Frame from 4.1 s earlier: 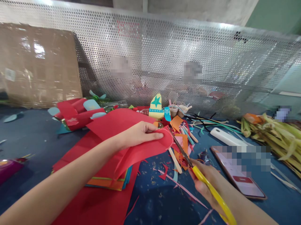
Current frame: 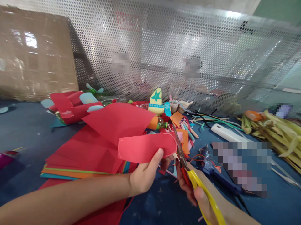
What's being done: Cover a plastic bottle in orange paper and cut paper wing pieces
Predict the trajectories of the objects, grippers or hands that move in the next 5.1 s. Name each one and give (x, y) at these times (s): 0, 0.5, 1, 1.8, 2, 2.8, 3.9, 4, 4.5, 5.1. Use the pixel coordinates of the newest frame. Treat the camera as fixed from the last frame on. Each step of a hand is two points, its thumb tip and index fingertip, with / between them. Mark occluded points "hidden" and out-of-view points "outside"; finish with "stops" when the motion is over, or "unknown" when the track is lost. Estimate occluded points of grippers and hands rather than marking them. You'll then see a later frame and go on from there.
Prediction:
right hand: (199, 191)/(178, 182) (199, 192)/(181, 185) (191, 197)/(174, 178) (192, 196)/(172, 173) (192, 194)/(172, 173) (191, 194)/(175, 180) (189, 188)/(173, 176) (190, 189)/(174, 176) (189, 189)/(179, 182) (189, 187)/(180, 181)

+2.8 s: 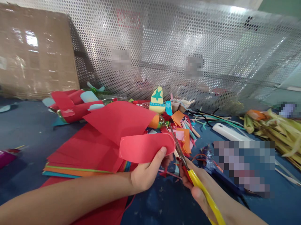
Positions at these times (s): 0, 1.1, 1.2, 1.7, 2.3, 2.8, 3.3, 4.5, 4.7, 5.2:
right hand: (193, 193)/(177, 179) (192, 188)/(175, 175) (192, 189)/(175, 175) (192, 188)/(181, 181) (192, 187)/(181, 180) (192, 188)/(184, 183) (191, 185)/(183, 182) (194, 194)/(179, 152) (198, 200)/(174, 160) (195, 193)/(175, 166)

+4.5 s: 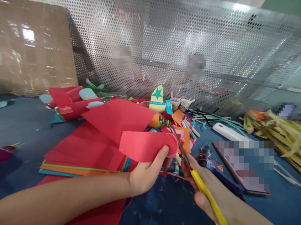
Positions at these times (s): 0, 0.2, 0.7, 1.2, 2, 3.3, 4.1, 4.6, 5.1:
right hand: (195, 194)/(179, 151) (199, 201)/(175, 159) (197, 193)/(175, 165) (197, 194)/(176, 171) (195, 192)/(186, 184) (195, 189)/(176, 171) (193, 193)/(176, 158) (193, 191)/(172, 158) (193, 190)/(173, 166)

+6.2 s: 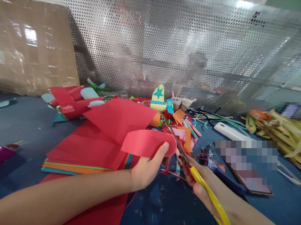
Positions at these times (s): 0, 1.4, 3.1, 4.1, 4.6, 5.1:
red paper strip with rounded end: (149, 142) (148, 142) (147, 139) (147, 133) (141, 130) (141, 132)
left hand: (169, 141)/(164, 162) (168, 141)/(165, 162) (166, 139)/(164, 154) (170, 137)/(167, 136) stops
right hand: (194, 186)/(175, 167) (193, 186)/(176, 167) (190, 182)/(181, 173) (197, 188)/(179, 151) (195, 188)/(178, 154) (199, 184)/(176, 157)

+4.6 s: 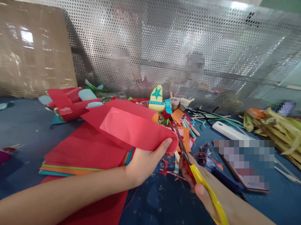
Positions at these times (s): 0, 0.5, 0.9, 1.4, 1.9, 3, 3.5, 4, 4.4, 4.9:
red paper strip with rounded end: (139, 131) (139, 133) (142, 134) (143, 134) (145, 133) (147, 128) (148, 127) (152, 131) stops
left hand: (168, 138)/(165, 135) (168, 139)/(164, 134) (168, 139)/(164, 133) (167, 138)/(166, 136) (168, 138)/(167, 136) (164, 132)/(162, 135) stops
right hand: (193, 187)/(176, 154) (196, 183)/(174, 157) (195, 183)/(171, 159) (196, 180)/(175, 167) (197, 179)/(177, 174) (193, 177)/(185, 178) (190, 174)/(187, 179) (192, 174)/(191, 180) (191, 175)/(187, 179) (189, 178)/(186, 179)

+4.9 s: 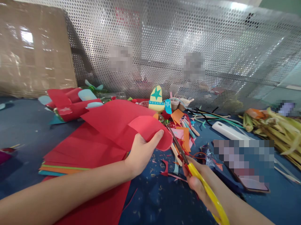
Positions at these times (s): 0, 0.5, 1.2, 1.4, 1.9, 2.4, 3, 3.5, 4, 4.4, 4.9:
left hand: (161, 131)/(160, 131) (163, 129)/(163, 131) (165, 131)/(164, 133) (166, 133)/(165, 133) stops
right hand: (189, 178)/(186, 179) (189, 173)/(186, 178) (188, 177)/(175, 169) (188, 179)/(175, 166) (191, 178)/(176, 170) (188, 176)/(182, 178) (189, 176)/(186, 179) (188, 176)/(184, 178) (191, 176)/(181, 174) (187, 174)/(184, 178) (186, 174)/(175, 167)

